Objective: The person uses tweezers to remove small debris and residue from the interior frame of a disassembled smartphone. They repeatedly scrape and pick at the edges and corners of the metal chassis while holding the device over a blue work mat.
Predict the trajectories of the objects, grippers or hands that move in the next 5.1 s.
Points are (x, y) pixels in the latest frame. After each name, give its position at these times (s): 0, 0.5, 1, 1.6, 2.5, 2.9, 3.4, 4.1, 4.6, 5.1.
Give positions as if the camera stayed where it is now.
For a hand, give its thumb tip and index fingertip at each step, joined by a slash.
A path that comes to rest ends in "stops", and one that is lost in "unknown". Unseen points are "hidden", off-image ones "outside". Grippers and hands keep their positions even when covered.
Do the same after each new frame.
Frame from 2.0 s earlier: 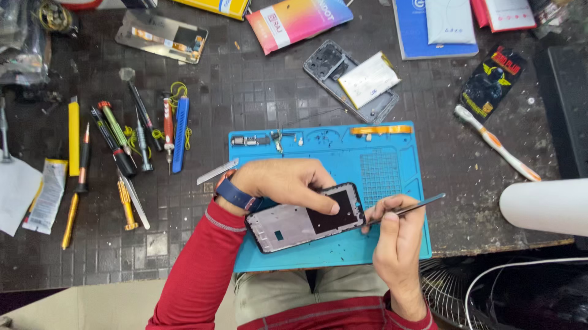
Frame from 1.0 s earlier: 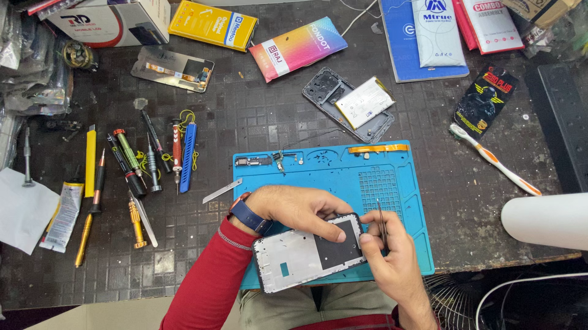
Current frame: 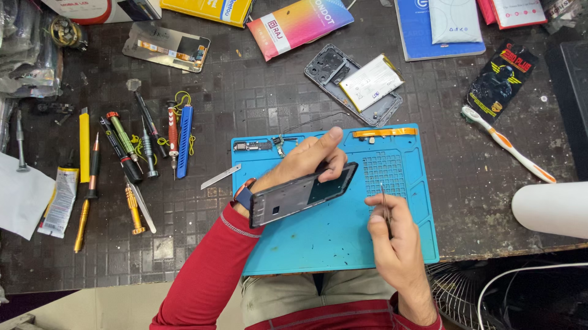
silver and black phone chassis frame: (305, 194) (302, 204) (301, 197) (309, 201) (310, 208) (296, 204) (307, 196) (304, 197) (302, 187) (299, 183)
metal tweezers: (386, 215) (388, 204) (383, 205) (413, 200) (399, 207) (401, 205) (399, 203) (396, 203) (396, 203) (389, 204)
left hand: (337, 132)/(320, 181) (341, 137)/(324, 188) (329, 131)/(318, 178) (329, 127)/(324, 175) (299, 118)/(318, 175) (282, 121)/(312, 174) (296, 124)/(316, 172) (282, 125)/(306, 175) (282, 121)/(298, 178) (304, 126)/(299, 173)
right hand: (374, 217)/(370, 202) (378, 214)/(375, 195) (369, 215)/(372, 190) (405, 207)/(401, 184) (387, 210)/(388, 199) (369, 215)/(391, 197) (373, 211)/(388, 196) (372, 209)/(385, 199) (375, 207)/(383, 198) (367, 205)/(376, 199)

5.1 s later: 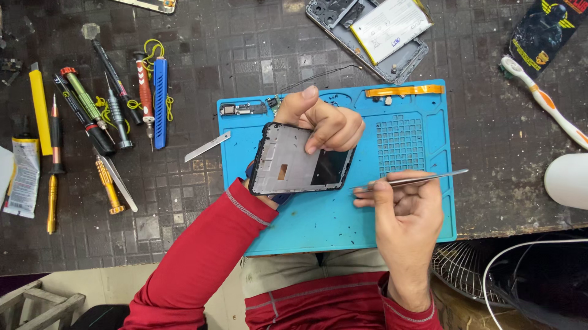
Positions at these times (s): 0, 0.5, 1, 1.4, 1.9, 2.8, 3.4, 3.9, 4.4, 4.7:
silver and black phone chassis frame: (302, 161) (302, 162) (302, 163) (303, 161) (301, 161) (297, 154) (288, 144) (295, 148) stops
metal tweezers: (409, 181) (403, 176) (401, 181) (392, 169) (392, 167) (409, 182) (357, 197) (349, 197) (348, 191) (370, 190)
left hand: (311, 86)/(302, 145) (312, 91)/(302, 146) (314, 93)/(303, 147) (315, 108)/(304, 148) (310, 109)/(300, 146) (305, 102)/(296, 140) (287, 91)/(284, 131) (299, 95)/(295, 133) (307, 97)/(299, 139) (304, 95)/(295, 136)
right hand: (381, 181)/(392, 174) (374, 175)/(386, 171) (372, 178)/(386, 174) (368, 173)/(371, 170) (365, 172)/(367, 171) (392, 180)/(388, 181) (340, 189)/(346, 180) (341, 193)/(343, 184) (344, 192)/(349, 183) (354, 187)/(359, 181)

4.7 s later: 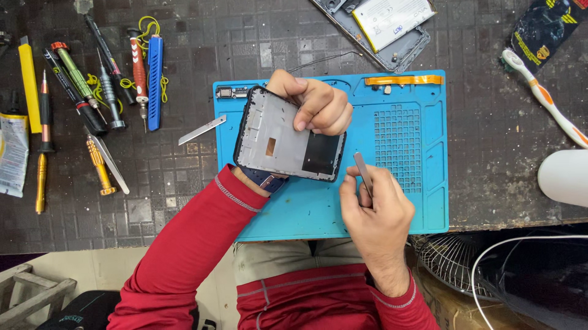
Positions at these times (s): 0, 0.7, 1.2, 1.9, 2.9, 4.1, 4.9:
silver and black phone chassis frame: (291, 138) (285, 145) (288, 147) (299, 156) (356, 188) (359, 172) (355, 169)
metal tweezers: (367, 182) (372, 177) (373, 170) (379, 173) (455, 176) (462, 193) (455, 186)
left hand: (302, 80)/(292, 123) (288, 89)/(283, 131) (279, 94)/(281, 128) (292, 98)/(291, 129) (351, 137)/(348, 158) (323, 146)/(326, 137) (321, 143)/(318, 138)
right hand: (351, 178)/(356, 172) (347, 178)/(357, 170) (351, 172)/(356, 163) (368, 178)/(365, 182) (426, 178)/(432, 189) (426, 184)/(434, 198) (419, 178)/(429, 193)

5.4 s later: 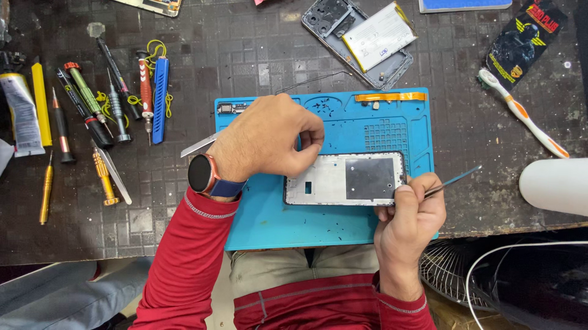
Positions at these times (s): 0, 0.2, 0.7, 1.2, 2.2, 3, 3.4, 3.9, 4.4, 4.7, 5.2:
silver and black phone chassis frame: (345, 179) (345, 178) (347, 178) (345, 177) (342, 181) (339, 182) (337, 181) (334, 179) stops
metal tweezers: (435, 190) (435, 189) (436, 189) (435, 189) (431, 188) (427, 188) (421, 188) (418, 189) (414, 187) stops
left hand: (311, 148)/(314, 147) (314, 147)/(314, 145) (311, 152)/(313, 146) (309, 152)/(311, 148) (308, 154)/(310, 150) (304, 163)/(301, 155) (305, 158)/(302, 151) (309, 150)/(305, 144) (317, 129)/(309, 123) (317, 129)/(306, 128) (331, 135)/(320, 129)
right hand: (402, 185)/(412, 196) (401, 184)/(413, 196) (403, 185)/(414, 198) (402, 185)/(413, 198) (396, 186)/(409, 197) (393, 187)/(406, 199) (390, 187)/(400, 199) (386, 187)/(398, 202) stops

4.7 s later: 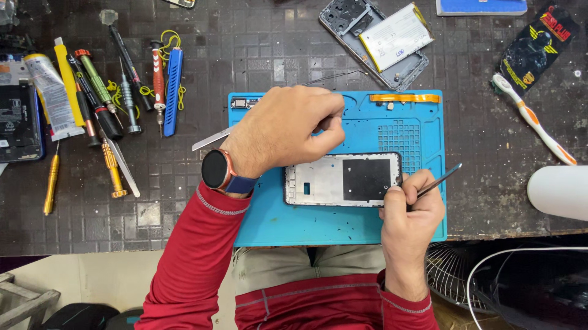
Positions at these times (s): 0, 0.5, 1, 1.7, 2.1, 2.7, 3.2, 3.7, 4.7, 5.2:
silver and black phone chassis frame: (343, 180) (342, 180) (343, 181) (341, 181) (340, 181) (342, 178) (344, 178) (350, 126) (338, 137) (338, 137)
metal tweezers: (425, 189) (425, 190) (425, 189) (421, 192) (420, 190) (422, 190) (431, 186) (432, 182) (411, 181) (413, 180)
left hand: (333, 126)/(322, 125) (347, 133)/(336, 127) (363, 154)/(361, 151) (366, 155)/(359, 151) (368, 153)/(355, 151) (334, 95)/(331, 96) (364, 172)/(365, 149) (334, 123)/(360, 75) (348, 115)/(342, 87) (346, 112)/(340, 87)
right hand: (393, 186)/(406, 200) (393, 187)/(406, 201) (392, 187)/(405, 201) (390, 187)/(402, 202) (389, 187)/(401, 201) (392, 185)/(405, 200) (406, 182)/(413, 189) (434, 184)/(412, 189) (404, 176)/(404, 174) (405, 175)/(406, 174)

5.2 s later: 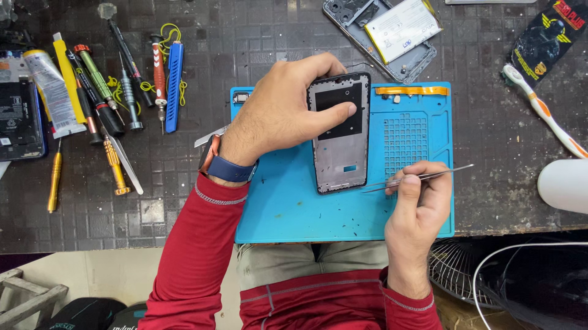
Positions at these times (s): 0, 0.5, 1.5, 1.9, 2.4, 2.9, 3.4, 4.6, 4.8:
metal tweezers: (417, 178) (418, 178) (419, 178) (409, 181) (409, 183) (399, 184) (388, 183) (369, 188) (366, 192)
right hand: (409, 173)/(410, 171) (409, 172)/(411, 171) (411, 171)/(413, 170) (401, 174)/(403, 172) (399, 177)/(402, 175) (386, 177)/(390, 176) (377, 179)/(378, 178) (359, 187)/(361, 182) (353, 190)/(357, 185)

